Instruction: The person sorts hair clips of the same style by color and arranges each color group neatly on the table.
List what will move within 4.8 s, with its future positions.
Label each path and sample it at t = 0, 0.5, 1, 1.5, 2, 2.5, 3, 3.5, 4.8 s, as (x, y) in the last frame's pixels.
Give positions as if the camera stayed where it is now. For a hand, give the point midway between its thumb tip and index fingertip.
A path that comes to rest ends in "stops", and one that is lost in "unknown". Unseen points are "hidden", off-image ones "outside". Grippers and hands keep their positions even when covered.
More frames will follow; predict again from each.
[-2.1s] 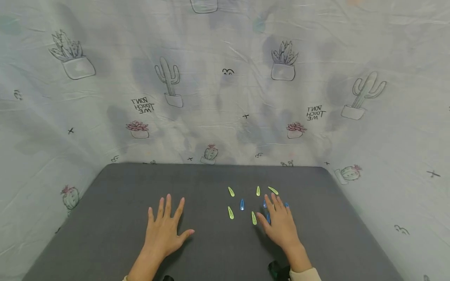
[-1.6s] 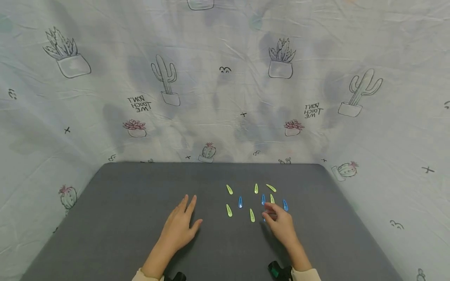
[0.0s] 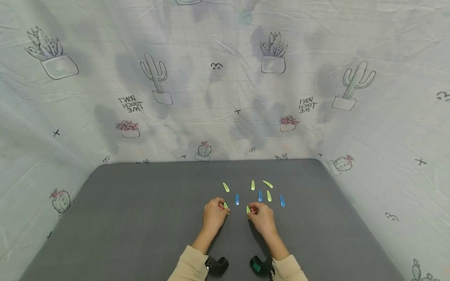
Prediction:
green snap hair clip: (226, 207) (226, 206) (225, 207) (202, 205) (182, 206) stops
green snap hair clip: (248, 211) (248, 211) (248, 211) (248, 211) (247, 211) (248, 211) (247, 211) (243, 211) (196, 206)
left hand: (225, 208) (224, 207) (222, 207) (199, 204) (179, 205) stops
right hand: (246, 213) (246, 212) (246, 212) (246, 213) (246, 212) (246, 212) (245, 212) (241, 212) (193, 205)

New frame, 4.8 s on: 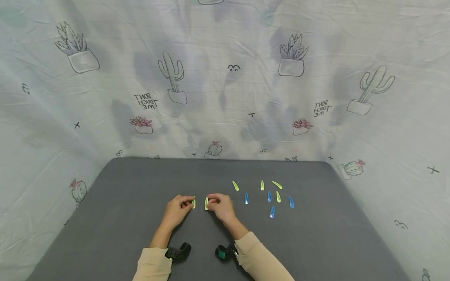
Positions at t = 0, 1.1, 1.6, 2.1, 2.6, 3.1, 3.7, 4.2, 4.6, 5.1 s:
right hand: (204, 203) (196, 202) (198, 202) (208, 200) (229, 200) (256, 199) (275, 197) stops

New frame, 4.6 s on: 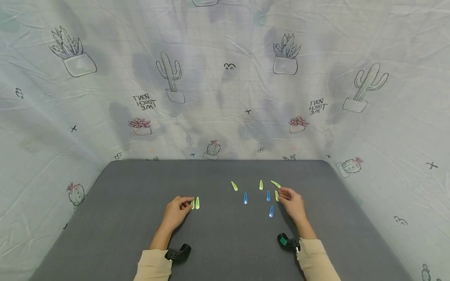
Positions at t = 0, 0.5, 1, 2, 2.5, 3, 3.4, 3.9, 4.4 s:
green snap hair clip: (277, 196) (277, 195) (276, 194) (253, 198) (231, 203) (216, 204) (209, 203) (203, 203) (203, 203)
right hand: (278, 194) (276, 195) (275, 194) (251, 198) (229, 204) (214, 204) (207, 203) (200, 202) (201, 202)

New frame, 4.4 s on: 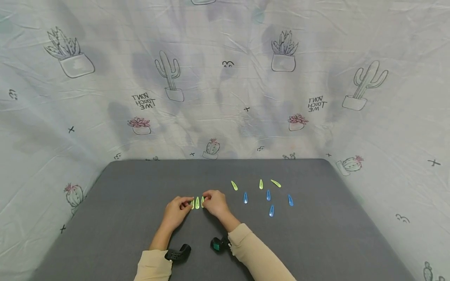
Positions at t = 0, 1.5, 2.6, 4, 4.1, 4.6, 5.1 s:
right hand: (201, 202) (203, 200) (250, 189) (277, 182) stops

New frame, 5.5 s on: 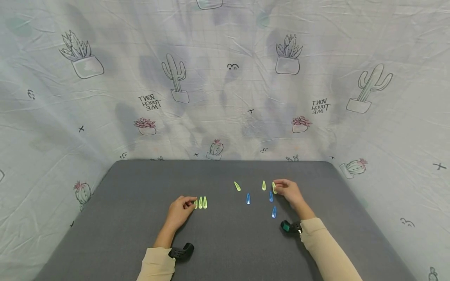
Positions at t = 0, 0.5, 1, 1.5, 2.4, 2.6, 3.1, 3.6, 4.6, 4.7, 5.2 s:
green snap hair clip: (274, 187) (256, 193) (232, 200) (216, 201) (209, 201) stops
right hand: (273, 187) (254, 192) (230, 198) (213, 200) (207, 200) (208, 201) (209, 200) (220, 192) (256, 184) (259, 184) (265, 184)

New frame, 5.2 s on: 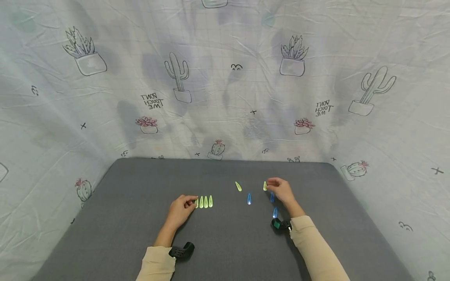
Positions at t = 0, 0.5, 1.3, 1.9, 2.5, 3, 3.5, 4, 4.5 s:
green snap hair clip: (265, 186) (265, 186) (265, 185) (264, 183) (250, 188) (232, 195) (220, 199) (216, 201) (215, 201)
right hand: (266, 185) (264, 185) (265, 185) (263, 182) (248, 188) (230, 194) (217, 199) stops

